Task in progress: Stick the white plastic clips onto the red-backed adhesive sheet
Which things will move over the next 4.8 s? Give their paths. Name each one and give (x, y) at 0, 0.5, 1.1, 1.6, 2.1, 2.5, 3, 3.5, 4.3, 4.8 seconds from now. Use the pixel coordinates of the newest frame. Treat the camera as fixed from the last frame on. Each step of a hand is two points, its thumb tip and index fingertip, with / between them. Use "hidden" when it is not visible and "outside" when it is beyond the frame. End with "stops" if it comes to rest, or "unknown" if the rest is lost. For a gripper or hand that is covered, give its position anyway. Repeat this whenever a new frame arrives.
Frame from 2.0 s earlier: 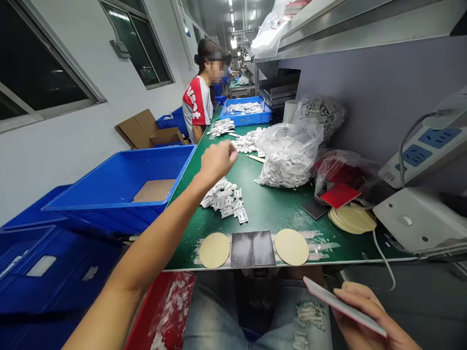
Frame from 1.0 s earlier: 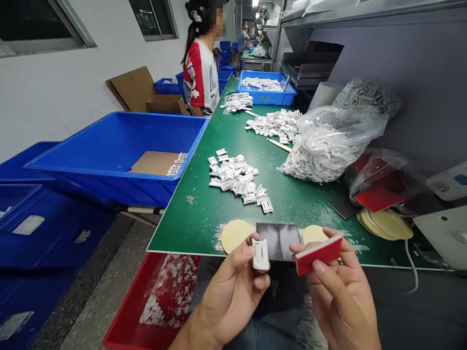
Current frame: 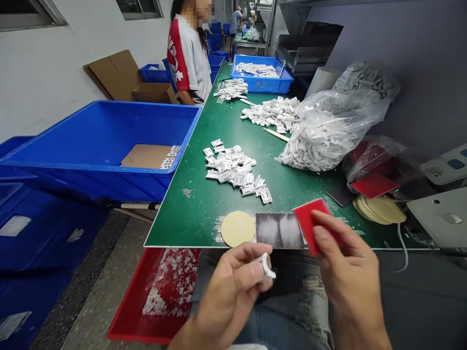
red-backed square pad: (314, 226) (291, 291) (308, 230) (320, 307) (311, 306) (316, 265) (332, 296) (305, 276) (334, 270) (314, 287)
white plastic clip: (266, 266) (264, 255) (259, 271) (273, 283) (283, 312) (280, 296) (287, 303) (297, 317) (284, 287) (285, 291)
left hand: (268, 262)/(267, 252) (258, 265)/(234, 235) (269, 271)/(240, 247) (280, 283)/(268, 278) (272, 304)/(282, 309) (282, 287)/(272, 291) (284, 303)/(276, 291) (282, 307)/(278, 296) (283, 298)/(293, 307) unknown
right hand: (316, 240)/(316, 232) (299, 300)/(283, 297) (304, 247)/(295, 233) (321, 298)/(291, 286) (313, 270)/(296, 249) (311, 249)/(297, 238) (336, 294)/(310, 288) (294, 259)/(290, 242) (339, 266)/(315, 249) (316, 274)/(303, 259)

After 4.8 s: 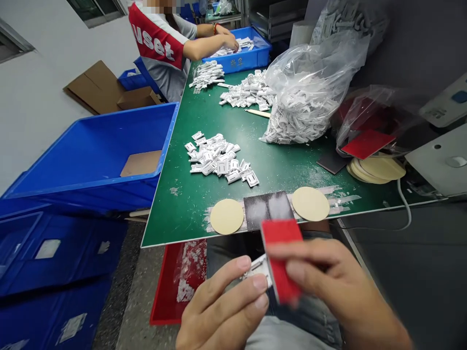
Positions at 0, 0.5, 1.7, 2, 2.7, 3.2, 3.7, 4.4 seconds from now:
red-backed square pad: (283, 259) (290, 210) (272, 303) (298, 262) (334, 225) (344, 235) (318, 236) (243, 272)
white plastic clip: (259, 268) (261, 272) (245, 248) (254, 246) (329, 40) hidden hidden hidden
white plastic clip: (252, 179) (252, 179) (252, 179) (252, 179) (252, 179) (252, 179) (250, 170) (233, 239)
right hand: (284, 246)/(274, 233) (273, 225)/(272, 210) (298, 335)/outside (314, 267)/(302, 269) (335, 221)/(318, 217) (345, 233)/(324, 227) (315, 233)/(303, 228) (252, 268)/(243, 254)

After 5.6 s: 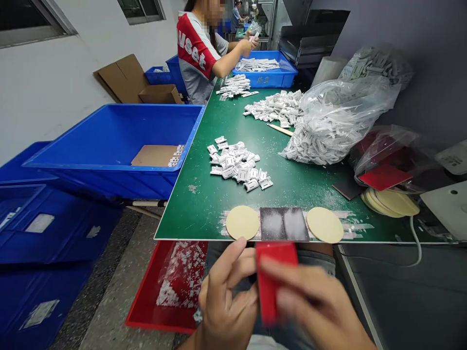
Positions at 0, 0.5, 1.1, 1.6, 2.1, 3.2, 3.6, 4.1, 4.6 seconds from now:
red-backed square pad: (277, 280) (318, 248) (308, 242) (308, 245) (322, 272) (317, 245) (305, 242) (335, 251) outside
white plastic clip: hidden (265, 260) (267, 264) (262, 268) (274, 268) (281, 267) (295, 286) (286, 272) (285, 276)
left hand: (268, 267)/(235, 239) (262, 259)/(244, 243) (266, 272)/(241, 255) (268, 269)/(251, 254) (271, 259)/(271, 253) (279, 269)/(272, 260) (292, 285)/(286, 276) (274, 277)/(286, 275) (270, 288)/(282, 288)
right hand: (281, 277)/(273, 252) (324, 250)/(311, 225) (305, 258)/(294, 241) (313, 248)/(295, 220) (336, 274)/(315, 261) (319, 256)/(312, 240) (306, 245)/(297, 230) (339, 243)/(323, 225) outside

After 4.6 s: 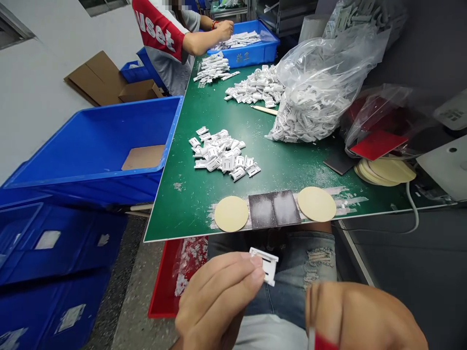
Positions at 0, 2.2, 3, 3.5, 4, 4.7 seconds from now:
red-backed square pad: (321, 340) hidden (336, 251) (340, 259) (319, 245) (289, 226)
white plastic clip: (264, 265) (273, 264) outside hidden hidden hidden
white plastic clip: (253, 170) (253, 170) (253, 170) (258, 170) (244, 197) (227, 240)
left hand: (249, 280)/(262, 278) (273, 258)/(270, 243) outside (263, 170)/(259, 162) (246, 195)/(249, 189) (233, 243)/(215, 238)

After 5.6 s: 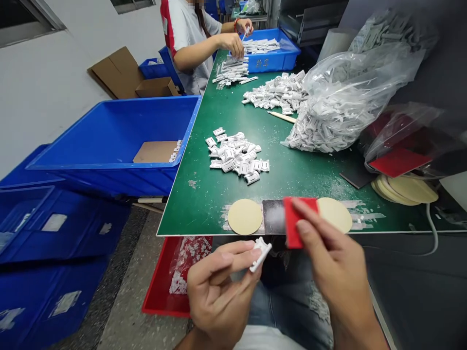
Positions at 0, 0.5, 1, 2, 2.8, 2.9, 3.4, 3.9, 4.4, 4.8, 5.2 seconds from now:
red-backed square pad: (300, 223) (307, 259) (290, 297) (314, 279) (313, 231) (316, 300) (309, 274) (301, 247) (315, 248) (308, 251) (331, 285)
white plastic clip: (260, 254) (255, 251) (267, 275) (274, 278) (267, 269) (269, 274) (274, 267) (274, 271) (276, 280) (276, 269) (288, 274)
left hand: (262, 263)/(229, 259) (255, 246)/(250, 239) (267, 253)/(265, 263) (277, 277)/(260, 268) (257, 301)/(237, 310) (260, 299)/(252, 317) (268, 276)/(254, 306) (267, 277)/(251, 302) (278, 273)/(247, 284) (277, 274)/(250, 277) (288, 280)/(278, 271)
right hand: (298, 218)/(293, 196) (311, 269)/(301, 246) (305, 270)/(282, 259) (305, 254)/(284, 243) (316, 252)/(301, 233) (310, 270)/(290, 252) (310, 267)/(292, 255) (307, 247)/(293, 232) (314, 241)/(297, 224) (315, 250)/(296, 233) (321, 259)/(293, 249)

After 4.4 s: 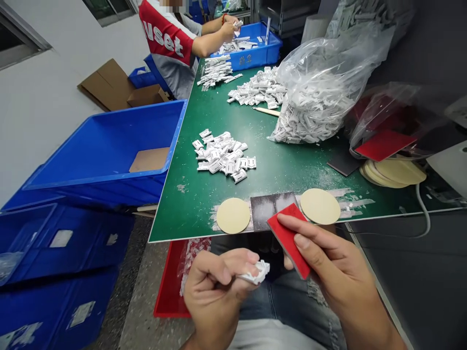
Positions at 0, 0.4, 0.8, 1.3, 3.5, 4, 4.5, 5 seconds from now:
red-backed square pad: (292, 239) (283, 243) (299, 274) (302, 235) hidden (267, 288) (271, 236) (296, 222)
white plastic clip: (255, 273) (255, 263) (265, 267) (279, 273) hidden hidden hidden hidden
white plastic clip: hidden hidden hidden hidden (257, 235) (251, 251) (245, 245) (251, 259)
left hand: (254, 266)/(225, 280) (254, 268)/(229, 273) (264, 273)/(259, 265) (274, 283)/(260, 269) (258, 233)/(259, 214) (247, 240)/(257, 230) (246, 247)/(231, 254) (244, 280)/(243, 289)
right hand: (290, 232)/(276, 217) (289, 240)/(273, 226) (289, 250)/(267, 242) (299, 226)/(286, 216) unknown

